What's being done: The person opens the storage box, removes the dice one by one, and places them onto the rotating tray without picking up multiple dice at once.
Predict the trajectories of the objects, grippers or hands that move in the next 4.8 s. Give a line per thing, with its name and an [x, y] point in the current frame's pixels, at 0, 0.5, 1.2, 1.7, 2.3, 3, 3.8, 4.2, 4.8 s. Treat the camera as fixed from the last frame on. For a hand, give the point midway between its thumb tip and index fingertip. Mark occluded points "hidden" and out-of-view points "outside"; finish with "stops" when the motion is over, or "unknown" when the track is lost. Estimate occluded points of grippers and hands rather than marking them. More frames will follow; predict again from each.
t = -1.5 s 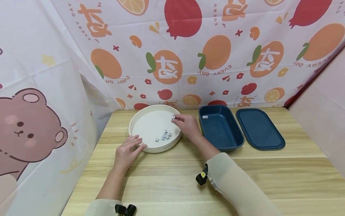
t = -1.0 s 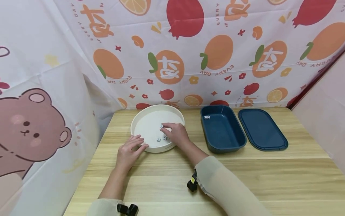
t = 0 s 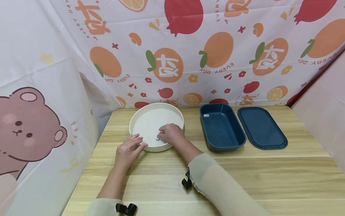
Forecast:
small white die: [208, 116] [208, 116] [208, 116] [208, 116] [208, 118] [209, 119] [210, 121] [208, 112] [183, 113]
right hand: [149, 134] [149, 131] [165, 111] [196, 104] [198, 117] [200, 121] [200, 122] [199, 113] [173, 114]

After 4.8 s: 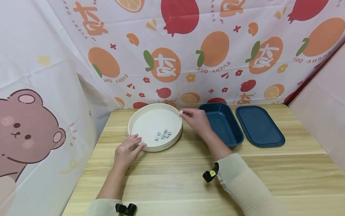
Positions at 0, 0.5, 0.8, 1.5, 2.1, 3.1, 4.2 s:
small white die: [181, 112] [163, 127] [161, 129] [161, 132] stops
right hand: [171, 113] [153, 126] [151, 129] [151, 132] [156, 125] [193, 110] [196, 121]

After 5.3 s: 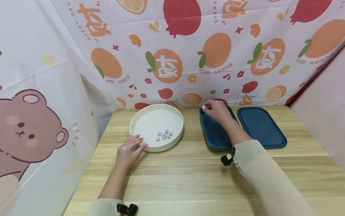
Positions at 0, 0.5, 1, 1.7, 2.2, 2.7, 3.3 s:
small white die: [203, 107] [177, 114] [164, 129] hidden hidden hidden hidden
right hand: [194, 109] [167, 114] [154, 130] [151, 137] [151, 137] [151, 136] [168, 130]

